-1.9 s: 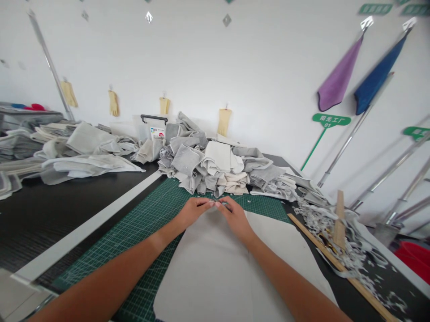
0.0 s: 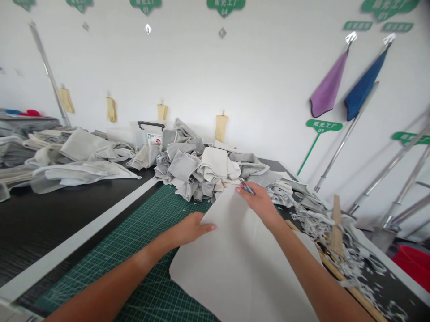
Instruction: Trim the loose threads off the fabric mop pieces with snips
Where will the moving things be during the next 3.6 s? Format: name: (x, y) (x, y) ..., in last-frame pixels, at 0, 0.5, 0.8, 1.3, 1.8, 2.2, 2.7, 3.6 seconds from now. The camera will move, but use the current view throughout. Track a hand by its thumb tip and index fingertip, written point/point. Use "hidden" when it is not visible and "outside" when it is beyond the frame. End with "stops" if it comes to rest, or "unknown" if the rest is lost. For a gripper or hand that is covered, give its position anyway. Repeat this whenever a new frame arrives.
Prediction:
off-white fabric piece: (242, 264) (254, 201) (289, 170) (240, 261) (243, 276) (243, 271) (269, 202) (257, 195)
blue-handled thread snips: (247, 187) (263, 195) (274, 201) (292, 211) (248, 212) (254, 195) (293, 183) (424, 141)
left hand: (215, 226)/(216, 231) (201, 170)/(203, 165) (155, 86)/(168, 83) (216, 197)/(217, 199) (224, 210)/(222, 215) (225, 213)/(221, 221) (212, 185)/(208, 193) unknown

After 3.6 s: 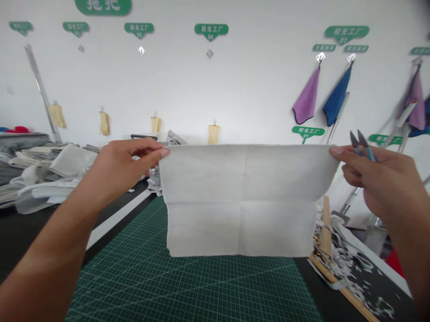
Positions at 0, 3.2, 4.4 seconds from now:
off-white fabric piece: (243, 201) (83, 195) (85, 197)
gray fabric piece: (251, 186) (251, 186) (258, 175)
blue-handled thread snips: (363, 148) (261, 204) (282, 148)
right hand: (333, 151)/(337, 153) (254, 205)/(253, 205) (271, 155)/(275, 162)

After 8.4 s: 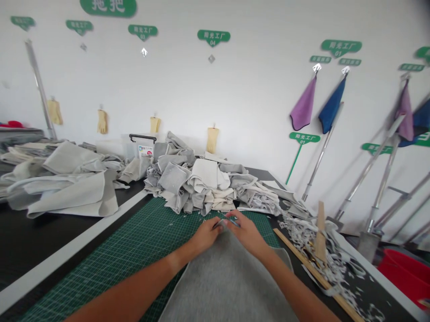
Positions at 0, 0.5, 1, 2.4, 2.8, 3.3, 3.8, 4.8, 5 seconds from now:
gray fabric piece: (228, 282) (224, 294) (222, 296) (219, 303) stops
right hand: (229, 220)/(228, 219) (226, 224)/(225, 229) (229, 221)/(233, 233) (227, 225)/(230, 236) (227, 225)/(230, 237) (225, 225)/(228, 236) (225, 226)/(227, 236) (226, 225)/(230, 237) (228, 223)/(232, 235)

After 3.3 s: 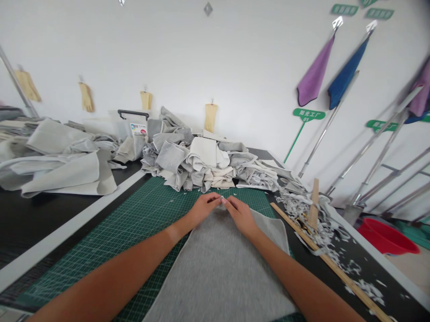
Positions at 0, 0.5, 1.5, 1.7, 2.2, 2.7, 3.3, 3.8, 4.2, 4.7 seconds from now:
gray fabric piece: (219, 267) (219, 268) (218, 268) (220, 267) (217, 253) (198, 246) (205, 247) (207, 251) stops
blue-handled thread snips: hidden hidden hidden hidden (240, 205) (257, 205) (250, 208) (255, 205) (256, 205) hidden
left hand: (222, 200)/(223, 203) (222, 201)/(223, 204) (223, 200)/(223, 205) (221, 199)/(223, 203) (203, 187)/(205, 191) (182, 184)/(184, 183) (239, 202)/(237, 196) (245, 206)/(243, 207) (244, 202)/(245, 202) (244, 199)/(246, 201)
right hand: (225, 201)/(228, 210) (225, 201)/(227, 210) (226, 200)/(230, 211) (228, 198)/(231, 209) (235, 207)/(238, 210) (250, 206)/(252, 212) (246, 209)/(247, 215) (248, 203)/(247, 204) (249, 203)/(248, 207) (250, 203)/(248, 210)

